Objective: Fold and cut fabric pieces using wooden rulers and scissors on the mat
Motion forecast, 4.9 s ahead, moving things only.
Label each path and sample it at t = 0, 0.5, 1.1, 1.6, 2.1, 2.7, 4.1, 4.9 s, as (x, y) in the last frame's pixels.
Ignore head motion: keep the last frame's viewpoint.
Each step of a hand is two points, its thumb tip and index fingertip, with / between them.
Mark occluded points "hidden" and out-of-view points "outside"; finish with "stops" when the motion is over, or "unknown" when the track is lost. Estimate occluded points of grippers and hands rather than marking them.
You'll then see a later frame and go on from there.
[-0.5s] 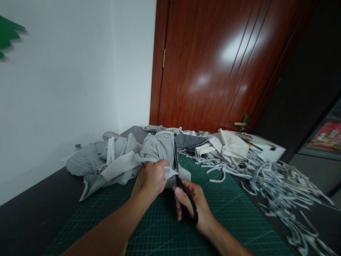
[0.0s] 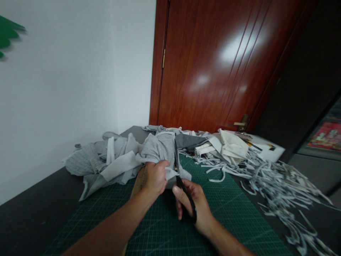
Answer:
light grey fabric piece: (164, 156) (164, 156) (166, 157) (164, 170) (161, 190) (161, 185) (162, 178) (161, 179)
left hand: (167, 155)/(164, 165) (166, 155)/(166, 164) (167, 155)/(169, 159) unknown
right hand: (172, 188)/(174, 195) (172, 187)/(176, 194) (174, 185)/(178, 193) (173, 184)/(178, 191) (175, 185)/(178, 190) (172, 193)/(176, 193) (175, 193)/(176, 188) (175, 192)/(177, 188)

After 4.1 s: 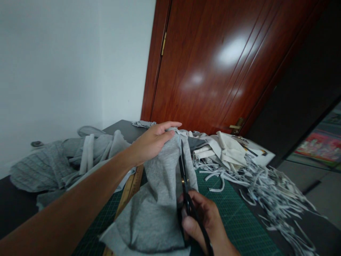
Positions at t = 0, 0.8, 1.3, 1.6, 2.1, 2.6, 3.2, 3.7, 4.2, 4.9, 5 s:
black scissors: (185, 193) (187, 194) (187, 194) (187, 194) (188, 192) (185, 193) (187, 192) (191, 191) stops
light grey fabric piece: (159, 196) (158, 197) (158, 198) (158, 198) (158, 199) (157, 199) (159, 199) (160, 202) stops
left hand: (179, 132)/(184, 127) (178, 133)/(184, 127) (179, 133)/(185, 126) (180, 132)/(185, 126) (182, 142)/(177, 131) (180, 134)/(177, 140) (180, 130)/(176, 141) (189, 140)/(183, 148) (187, 137)/(173, 150) (191, 151)/(177, 157) (191, 152)/(179, 158)
right hand: (181, 225)/(178, 209) (182, 222)/(179, 209) (178, 218)/(180, 210) (177, 219)/(180, 212) (177, 216)/(180, 209) (175, 219)/(180, 213) (181, 225)/(180, 207) (185, 221)/(183, 206) (189, 223)/(184, 204) (187, 222)/(183, 202) (187, 220)/(183, 202)

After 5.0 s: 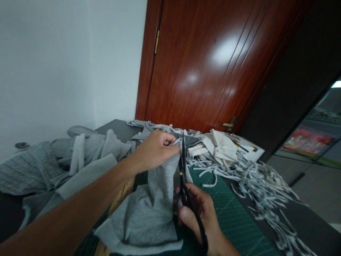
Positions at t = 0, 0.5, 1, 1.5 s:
left hand: (182, 149)/(170, 156) (183, 147)/(170, 155) (178, 142)/(165, 151) (181, 144)/(166, 153)
right hand: (177, 214)/(175, 198) (174, 207)/(178, 201) (183, 214)/(178, 200) (180, 214)/(177, 200)

